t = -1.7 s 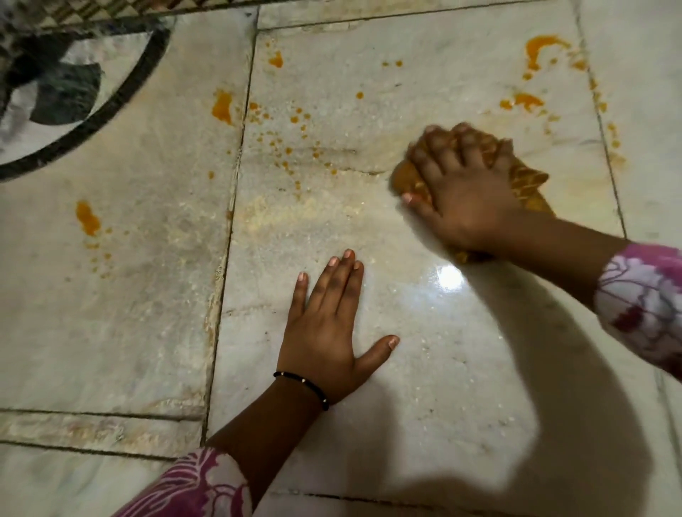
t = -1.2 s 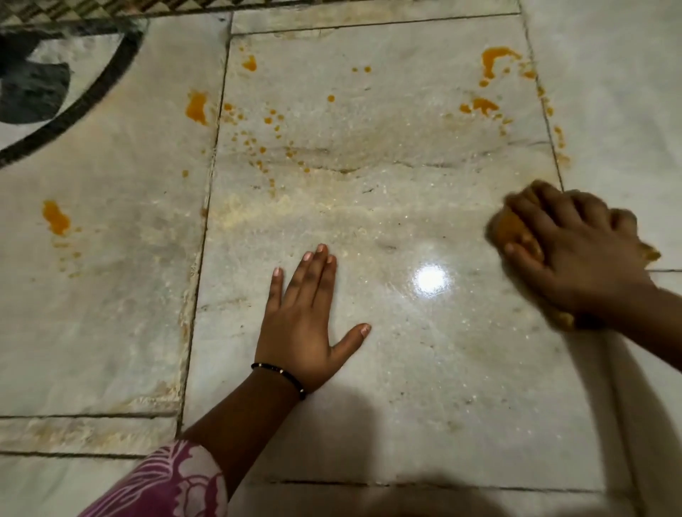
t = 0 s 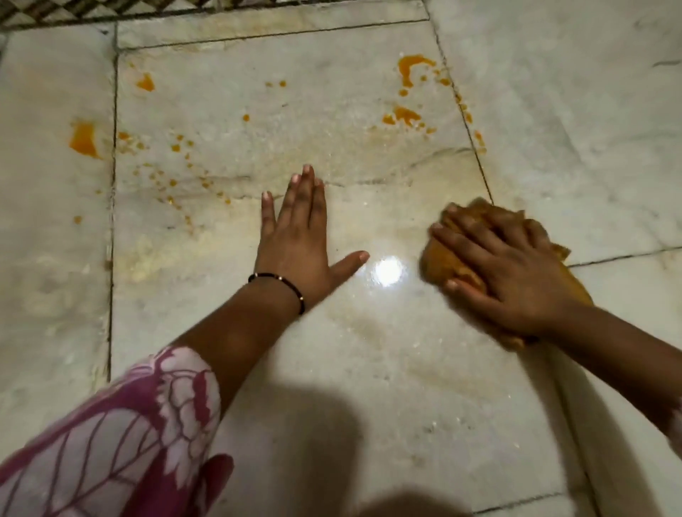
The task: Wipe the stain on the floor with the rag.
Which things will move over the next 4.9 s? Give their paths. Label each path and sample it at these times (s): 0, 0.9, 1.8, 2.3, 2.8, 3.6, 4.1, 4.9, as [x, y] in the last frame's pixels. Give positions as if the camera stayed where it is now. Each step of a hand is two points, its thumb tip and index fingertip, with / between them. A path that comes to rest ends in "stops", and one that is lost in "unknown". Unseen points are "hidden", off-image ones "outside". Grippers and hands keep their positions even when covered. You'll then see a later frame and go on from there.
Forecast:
brown patterned rag: [503, 272] [515, 194] [476, 145] [543, 238] [492, 233] [472, 171] [384, 67] [379, 104]
left hand: [364, 247]/[316, 177] [365, 244]/[314, 176] [366, 245]/[315, 178] [369, 243]/[317, 175] [367, 242]/[319, 176] [342, 188]/[299, 137] [343, 191]/[302, 138] [343, 194]/[303, 144]
right hand: [449, 280]/[438, 223] [468, 183]/[471, 135] [419, 129]/[439, 96] [499, 242]/[485, 191] [436, 250]/[422, 196] [421, 181]/[417, 132] [329, 60]/[342, 25] [324, 105]/[326, 67]

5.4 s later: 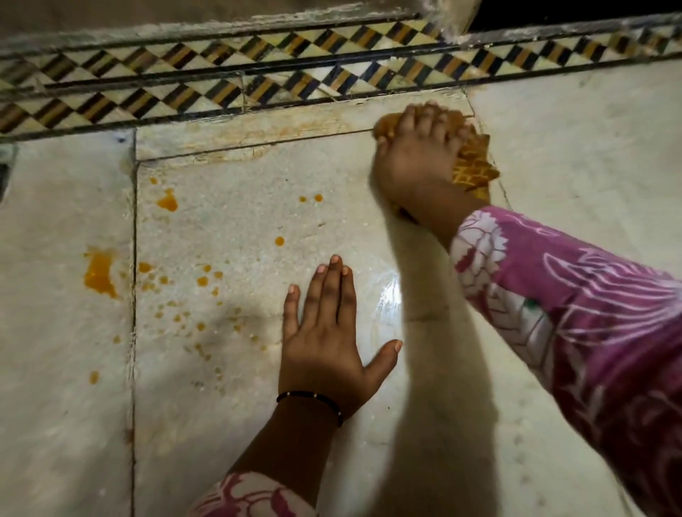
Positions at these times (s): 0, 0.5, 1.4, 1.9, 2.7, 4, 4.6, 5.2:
brown patterned rag: [437, 160] [510, 203] [418, 445] [212, 384] [335, 320] [308, 457] [222, 454] [215, 455]
left hand: [392, 338]/[343, 272] [391, 334]/[342, 264] [230, 382]/[253, 290] outside/[91, 407] outside/[121, 417] outside/[104, 424] outside/[82, 446] outside/[84, 446]
right hand: [385, 139]/[415, 109] [453, 183]/[471, 141] [339, 414]/[370, 350] [136, 400]/[144, 333] [270, 290]/[306, 243] [256, 436]/[283, 357] [182, 499]/[168, 422] [175, 475]/[171, 400]

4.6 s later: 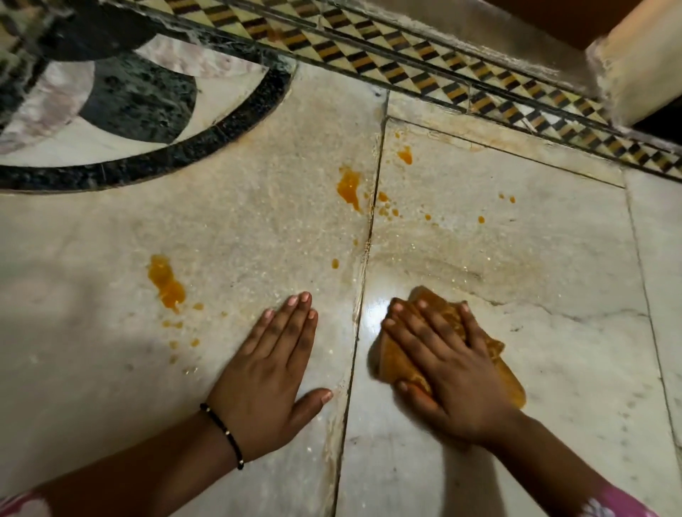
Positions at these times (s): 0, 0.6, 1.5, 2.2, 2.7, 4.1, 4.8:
brown patterned rag: [450, 354] [443, 353] [539, 312] [553, 256] [513, 302] [503, 393] [314, 442]
left hand: [330, 382]/[308, 314] [327, 384]/[307, 315] [368, 323]/[395, 268] [384, 316]/[402, 258] [383, 316]/[401, 258] [316, 383]/[332, 328] [96, 392]/[58, 322]
right hand: [398, 379]/[388, 319] [396, 359]/[394, 304] [504, 275]/[564, 259] [523, 218]/[548, 198] [474, 298]/[472, 252] [457, 369]/[466, 321] outside/[218, 446]

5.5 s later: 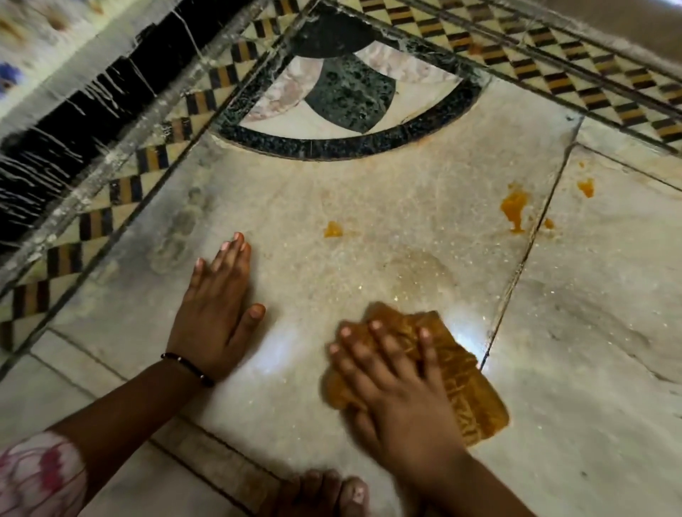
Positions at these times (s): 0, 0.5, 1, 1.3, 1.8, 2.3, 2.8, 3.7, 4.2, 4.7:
brown patterned rag: [418, 378] [444, 227] [343, 291] [455, 210] [412, 319] [564, 402] [562, 260] [611, 341] [594, 287] [654, 361]
left hand: [267, 296]/[251, 245] [269, 295]/[251, 244] [268, 296]/[254, 255] [269, 293]/[256, 251] [410, 238]/[390, 184] [390, 270]/[376, 213] [389, 269]/[377, 214] [389, 268]/[376, 214] [424, 293]/[422, 235] [419, 291]/[418, 234]
right hand: [348, 413]/[334, 349] [382, 214]/[385, 173] [279, 312]/[268, 267] [397, 196]/[402, 160] [339, 323]/[344, 278] [502, 360]/[536, 321] [510, 236]/[525, 197] [541, 326]/[555, 274] [538, 245]/[577, 216] [572, 339]/[603, 290]

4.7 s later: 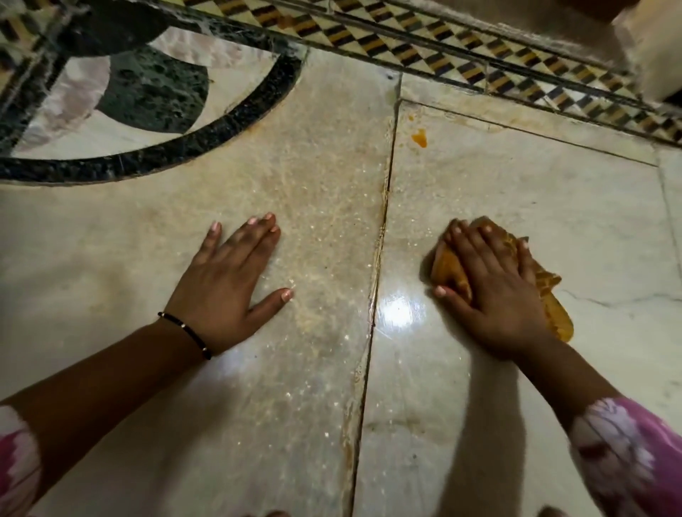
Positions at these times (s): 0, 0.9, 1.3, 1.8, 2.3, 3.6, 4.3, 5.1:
brown patterned rag: [501, 279] [435, 277] [422, 366] [295, 398] [253, 399] [417, 220] [442, 230] [516, 305]
left hand: [288, 288]/[274, 228] [289, 288]/[276, 228] [288, 290]/[274, 232] [218, 226]/[210, 187] [147, 214]/[114, 175] [310, 260]/[287, 197] [313, 262]/[288, 199] [307, 294]/[281, 207]
right hand: [438, 284]/[452, 230] [443, 231]/[483, 220] [396, 380]/[411, 302] [257, 457]/[240, 378] [205, 471]/[192, 384] [380, 222]/[378, 177] [411, 227]/[405, 182] [473, 324]/[465, 267]

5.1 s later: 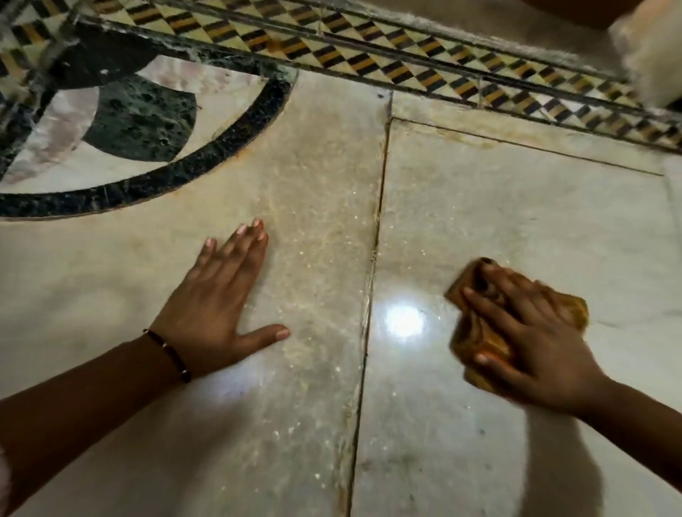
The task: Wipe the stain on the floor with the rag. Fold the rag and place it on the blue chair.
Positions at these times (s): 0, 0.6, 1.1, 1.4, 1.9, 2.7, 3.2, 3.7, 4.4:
brown patterned rag: [514, 328] [538, 251] hidden hidden hidden hidden hidden hidden hidden
left hand: [292, 324]/[263, 231] [354, 319]/[351, 227] unknown
right hand: [469, 350]/[459, 288] [492, 244]/[497, 212] unknown

